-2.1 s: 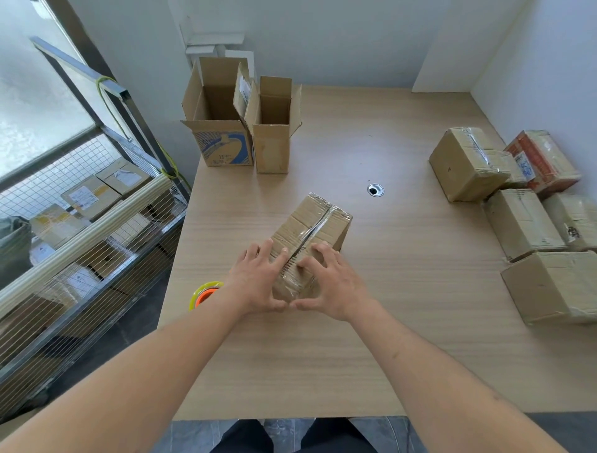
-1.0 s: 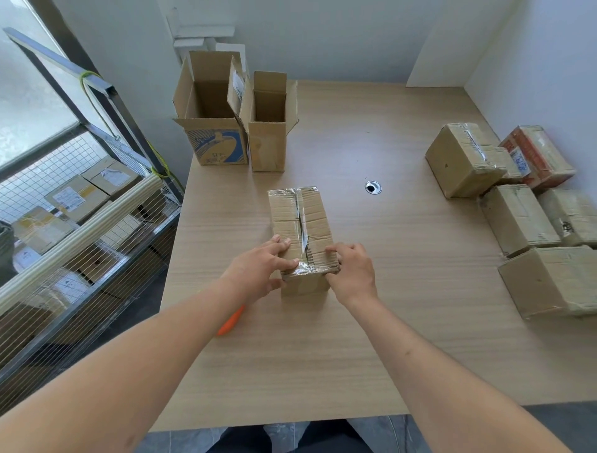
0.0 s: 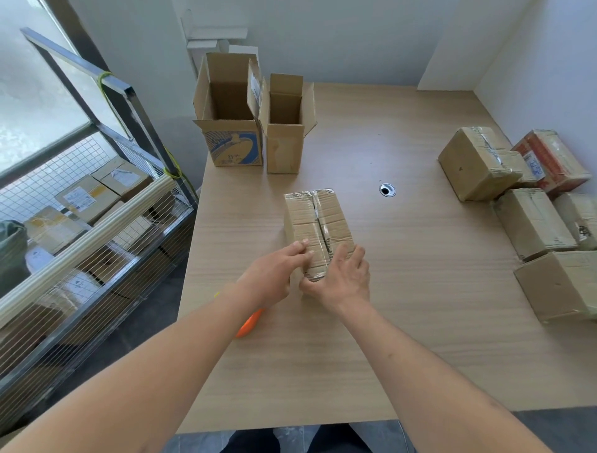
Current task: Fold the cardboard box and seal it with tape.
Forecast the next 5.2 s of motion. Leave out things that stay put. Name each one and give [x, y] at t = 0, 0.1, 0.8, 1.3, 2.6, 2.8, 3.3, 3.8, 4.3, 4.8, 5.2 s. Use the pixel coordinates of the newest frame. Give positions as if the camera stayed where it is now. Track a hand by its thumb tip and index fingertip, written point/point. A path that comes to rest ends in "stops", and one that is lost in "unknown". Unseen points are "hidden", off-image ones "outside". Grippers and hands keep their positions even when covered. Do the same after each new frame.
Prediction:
tall taped cardboard box: [318, 234] [319, 234] [316, 235] [330, 249] [515, 249] [505, 226] [486, 211] [490, 209] [496, 213] stops
left hand: [281, 272]/[312, 247] [281, 269]/[306, 240] [270, 271]/[280, 245] [285, 257]/[292, 225] [521, 264]/[517, 227] [506, 245]/[501, 214] [484, 227]/[475, 206] [500, 221]/[485, 202] [516, 217]/[499, 193] [416, 207]/[403, 170] [324, 196]/[316, 163]
right hand: [299, 278]/[343, 252] [298, 280]/[338, 243] [298, 278]/[321, 238] [310, 281]/[340, 245] [564, 276]/[586, 244] [541, 246]/[567, 221] [508, 227]/[527, 206] [525, 214]/[527, 201] [555, 196]/[534, 182] [434, 201]/[422, 187] [351, 197]/[349, 185]

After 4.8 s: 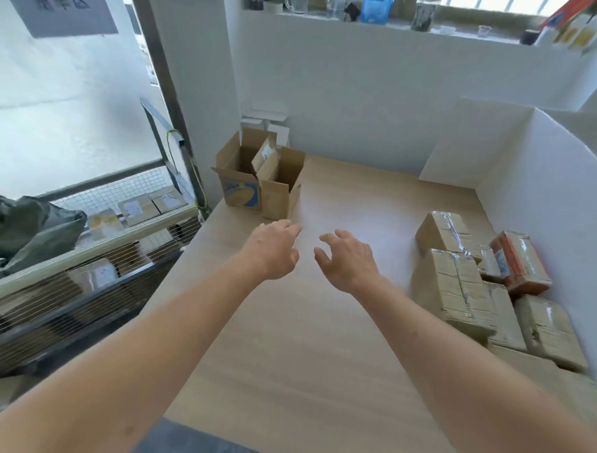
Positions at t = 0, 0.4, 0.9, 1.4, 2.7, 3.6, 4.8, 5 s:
small plain cardboard box: [282, 183] [282, 183] [282, 183] [285, 179] [279, 292] [271, 293] [275, 287] [277, 286]
orange tape dispenser: [195, 314] [195, 314] [195, 314] [195, 314] [195, 314] [195, 314] [193, 306] [192, 301]
left hand: [299, 246]/[301, 220] [246, 227]/[251, 204] [252, 209]/[255, 193] [242, 194]/[245, 183] [239, 272]/[245, 226] [237, 276]/[247, 262] [199, 318]/[208, 280] [192, 308]/[197, 270]
right hand: [319, 247]/[324, 238] [267, 233]/[276, 226] [269, 216]/[275, 211] [278, 196]/[274, 189] [241, 273]/[254, 269] [239, 295]/[277, 280] [259, 280]/[267, 262] [259, 280]/[267, 264]

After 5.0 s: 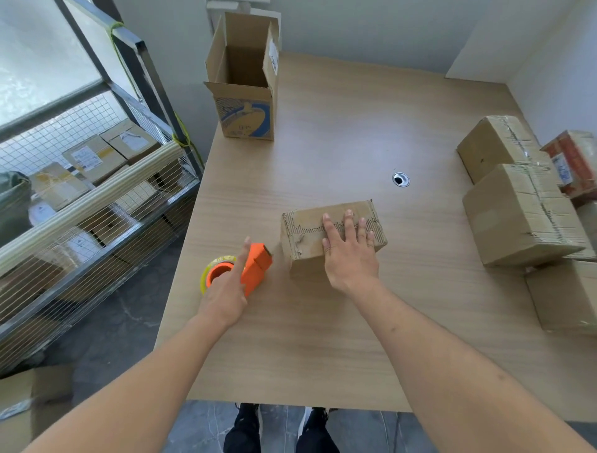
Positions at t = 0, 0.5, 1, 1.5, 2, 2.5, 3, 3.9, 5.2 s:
small plain cardboard box: [331, 235] [307, 254] [303, 257] [303, 257] [303, 257] [303, 257] [310, 257] [299, 257] [295, 252]
orange tape dispenser: [237, 272] [260, 230] [272, 240] [285, 240] [285, 240] [284, 241] [287, 241] [205, 252] [219, 249]
left hand: [245, 283]/[246, 238] [250, 255]/[253, 194] [255, 254]/[285, 197] [300, 253]/[327, 228] [298, 249]/[326, 224] [301, 246]/[329, 222] [302, 249]/[331, 226] [211, 239]/[233, 227] [238, 235]/[239, 225]
right hand: [328, 237]/[329, 214] [307, 258]/[320, 231] [314, 242]/[313, 232] [332, 241]/[332, 247] [386, 234]/[385, 241] [352, 244]/[354, 253] [340, 238]/[349, 225] [309, 238]/[327, 211] [238, 243]/[308, 212]

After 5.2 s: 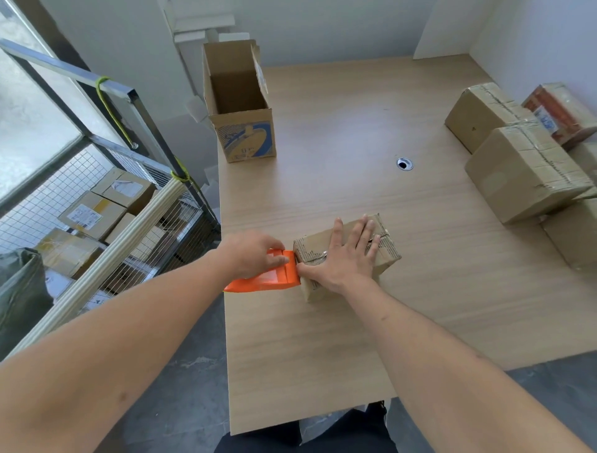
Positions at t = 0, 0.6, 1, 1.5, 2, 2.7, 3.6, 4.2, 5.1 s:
small plain cardboard box: [345, 256] [345, 256] [343, 256] [338, 268] [358, 288] [358, 288] [358, 288] [361, 251] [355, 243]
orange tape dispenser: [263, 272] [265, 277] [240, 269] [252, 244] [297, 250] [279, 320] [277, 300] [302, 304] [288, 309]
left hand: [289, 254]/[283, 244] [283, 259]/[276, 253] [255, 253]/[249, 238] [247, 255]/[250, 219] [292, 271]/[300, 226] [285, 315]/[301, 283] [280, 296]/[300, 272] [303, 298]/[316, 272] [294, 297]/[283, 293]
right hand: [292, 262]/[345, 216] [295, 263]/[344, 218] [297, 266]/[342, 217] [319, 309]/[310, 233] [334, 236]/[331, 228] [397, 302]/[398, 304] [381, 293]/[383, 289] [380, 279]/[375, 274] [342, 281]/[363, 259]

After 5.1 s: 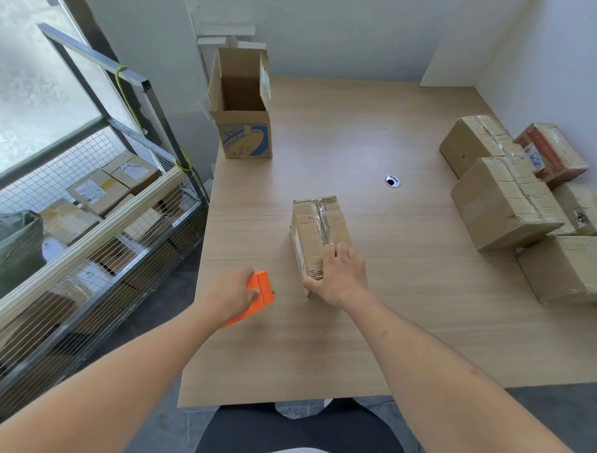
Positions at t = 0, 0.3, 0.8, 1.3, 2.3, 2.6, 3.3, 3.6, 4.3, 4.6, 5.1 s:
small plain cardboard box: [321, 243] [322, 245] [336, 243] [303, 238] [305, 237] [305, 237] [305, 237] [305, 237] [308, 232] stops
orange tape dispenser: [249, 296] [259, 262] [235, 237] [240, 239] [246, 269] [244, 269] [253, 263] [254, 264] [258, 276] [237, 280] [255, 282]
left hand: [256, 286]/[247, 281] [257, 270]/[260, 239] [237, 258]/[232, 213] [239, 260]/[240, 214] [246, 272]/[262, 241] [244, 270]/[259, 243] [257, 263]/[272, 238] [257, 264]/[272, 239] [256, 277]/[267, 249] [239, 280]/[251, 254] [261, 277]/[266, 256]
right hand: [303, 277]/[327, 260] [335, 273]/[326, 228] [290, 251]/[330, 230] [295, 248]/[284, 229] [344, 258]/[343, 261] [344, 259]/[342, 264] [337, 259]/[341, 256] [335, 261]/[338, 254] [315, 269]/[311, 267] [315, 269]/[310, 265] [292, 266]/[307, 258]

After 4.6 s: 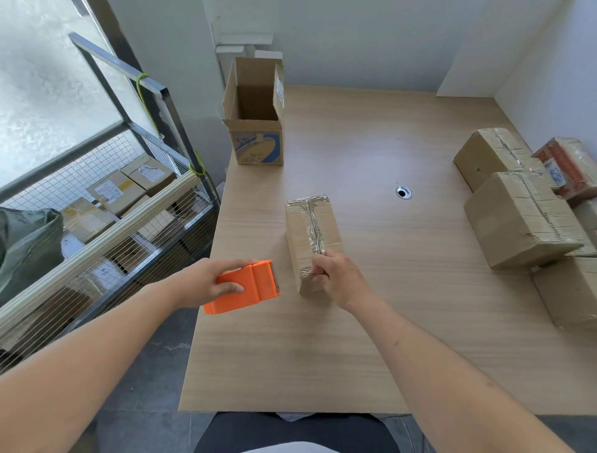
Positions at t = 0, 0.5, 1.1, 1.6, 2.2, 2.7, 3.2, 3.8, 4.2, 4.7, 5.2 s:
small plain cardboard box: [314, 243] [314, 242] [315, 245] [315, 242] [315, 240] [315, 242] [316, 242] [317, 240] [325, 241] [333, 242] [343, 253]
orange tape dispenser: [242, 287] [259, 289] [260, 289] [230, 281] [248, 283] [241, 282] stops
left hand: [243, 287]/[256, 262] [265, 284]/[271, 264] [273, 280]/[273, 260] [241, 283]/[250, 266] [259, 290]/[259, 260] [296, 260]/[297, 244] [311, 281]/[310, 260] [313, 282]/[311, 257] [326, 293]/[329, 265] [320, 278]/[343, 258] [331, 261]/[340, 242]
right hand: [320, 280]/[314, 276] [296, 275]/[312, 269] [295, 277]/[310, 261] [294, 273]/[309, 257] [297, 276]/[313, 263] [317, 278]/[322, 269] [341, 274]/[344, 262] [351, 271]/[352, 252] [340, 279]/[367, 253] [350, 279]/[375, 248] [371, 259]/[373, 244]

